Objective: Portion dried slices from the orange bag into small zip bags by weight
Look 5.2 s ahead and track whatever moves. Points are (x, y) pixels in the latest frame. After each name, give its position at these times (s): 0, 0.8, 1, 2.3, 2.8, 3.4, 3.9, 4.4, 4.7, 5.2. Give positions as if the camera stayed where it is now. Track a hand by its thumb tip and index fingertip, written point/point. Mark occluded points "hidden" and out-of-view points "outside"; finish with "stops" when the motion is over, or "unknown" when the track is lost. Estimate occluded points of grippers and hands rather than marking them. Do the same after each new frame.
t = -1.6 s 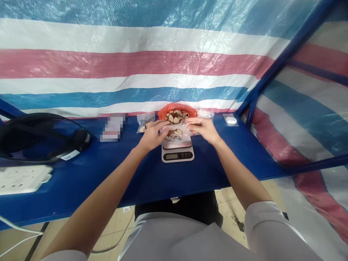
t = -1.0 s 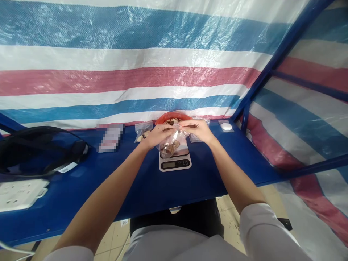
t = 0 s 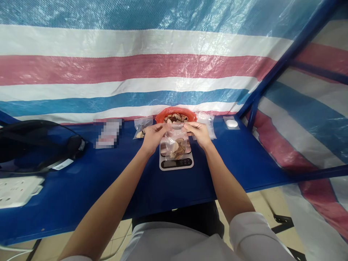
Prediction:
left hand: (171, 124)/(171, 130) (167, 132)/(167, 134) (166, 132)/(166, 134) (169, 133)/(167, 136) (172, 133)/(169, 135) (174, 132)/(173, 133) (174, 133)/(172, 137) (176, 134)/(173, 134) stops
right hand: (184, 125)/(183, 125) (185, 128)/(185, 131) (185, 128)/(185, 131) (183, 129)/(183, 132) (181, 131)/(182, 133) stops

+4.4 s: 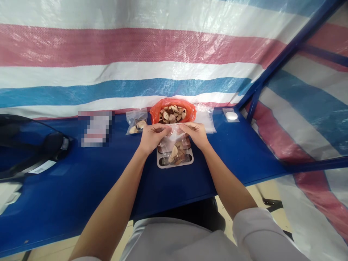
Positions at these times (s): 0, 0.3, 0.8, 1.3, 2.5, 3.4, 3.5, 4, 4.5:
filled clear zip bag: (175, 145) (175, 145) (175, 145) (175, 145) (176, 145) (166, 142) (162, 139) (133, 128) (121, 118)
left hand: (174, 129)/(171, 130) (176, 129)/(172, 128) (173, 128)/(171, 129) (172, 127)/(168, 130) (170, 127)/(169, 128) (156, 122)/(158, 126) (149, 119)/(152, 124) (118, 115)/(117, 113) (129, 128)/(130, 119)
right hand: (180, 126)/(178, 129) (179, 127)/(178, 129) (180, 125)/(179, 129) (180, 125)/(179, 128) (179, 126)/(178, 128) (173, 125)/(171, 124) (167, 127)/(165, 124) (134, 116)/(132, 114) (126, 112)/(125, 110)

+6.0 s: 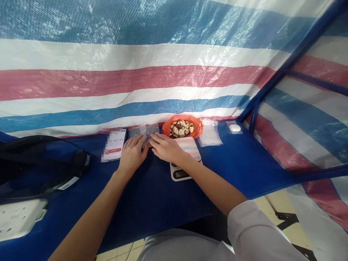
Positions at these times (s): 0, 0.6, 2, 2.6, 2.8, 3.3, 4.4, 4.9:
second clear zip bag: hidden (210, 131) (210, 131) (210, 131) (210, 131) (210, 131) (210, 134) (207, 142)
left hand: (147, 143)/(147, 138) (168, 155)/(166, 148) (167, 158)/(164, 148) (166, 157)/(164, 149) (166, 157)/(164, 149) (167, 158)/(164, 149) (165, 153)/(164, 148) (183, 135)/(183, 136)
right hand: (152, 147)/(149, 141) (204, 148)/(199, 143) (205, 152)/(202, 145) (205, 139)/(202, 134) (205, 141)/(202, 136) (205, 141)/(202, 139) (212, 135)/(210, 134) (206, 136)/(202, 134)

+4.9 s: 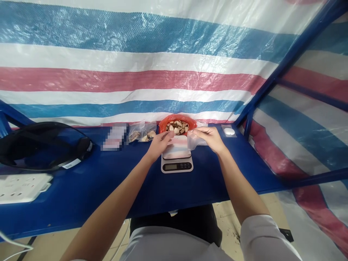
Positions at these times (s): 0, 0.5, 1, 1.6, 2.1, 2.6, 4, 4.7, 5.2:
second clear zip bag: (195, 139) (178, 139) (179, 136) (173, 133) (174, 131) (172, 131) (168, 135) (167, 139) (168, 140)
left hand: (174, 132)/(175, 133) (174, 129)/(178, 130) (172, 126)/(172, 125) (170, 123)/(172, 123) (169, 122)/(172, 125) (168, 121)/(168, 123) (169, 131)/(167, 134) (174, 125)/(170, 135) (169, 129)/(163, 135)
right hand: (192, 132)/(189, 131) (186, 126)/(183, 126) (187, 125)/(185, 127) (171, 125)/(170, 127) (179, 122)/(177, 123) (180, 120)/(176, 121) (178, 125)/(177, 127) (171, 130)/(172, 133) (176, 130)/(177, 132)

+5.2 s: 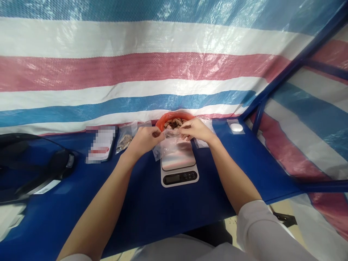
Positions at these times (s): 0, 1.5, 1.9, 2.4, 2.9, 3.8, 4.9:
second clear zip bag: (167, 146) (172, 142) (173, 141) (171, 141) (166, 141) (155, 137) (158, 139)
handful of dried slices: hidden hidden hidden hidden hidden (176, 129) (177, 121)
left hand: (167, 133)/(160, 141) (182, 142)/(172, 122) (182, 143)/(173, 123) (180, 139)/(173, 124) (178, 134)/(172, 126) (166, 127)/(159, 120) (169, 132)/(165, 120)
right hand: (177, 133)/(178, 135) (170, 137)/(173, 141) (173, 131)/(171, 132) (176, 127)/(176, 128) (182, 128)/(179, 130) (172, 130)/(172, 130) (179, 124)/(174, 117)

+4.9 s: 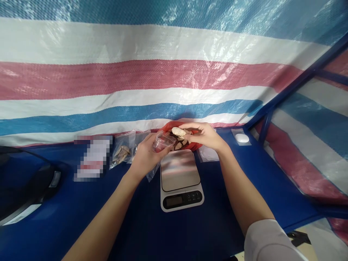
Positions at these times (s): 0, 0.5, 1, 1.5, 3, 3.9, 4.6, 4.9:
second clear zip bag: (159, 154) (164, 160) (165, 161) (165, 160) (161, 155) (160, 155) (156, 153) (153, 154)
handful of dried slices: (181, 134) (176, 145) (176, 145) (177, 144) hidden hidden hidden hidden
left hand: (172, 146)/(167, 132) (179, 153)/(175, 135) (182, 156)/(177, 133) (183, 155)/(175, 131) (175, 149)/(168, 128) (174, 149)/(168, 129) (168, 145)/(160, 128) (166, 145)/(159, 128)
right hand: (183, 138)/(177, 129) (182, 149)/(173, 146) (180, 149)/(180, 154) (174, 149)/(174, 150) (192, 135)/(187, 136) (186, 133)/(185, 134) (181, 136)/(177, 136) (174, 140)/(171, 139)

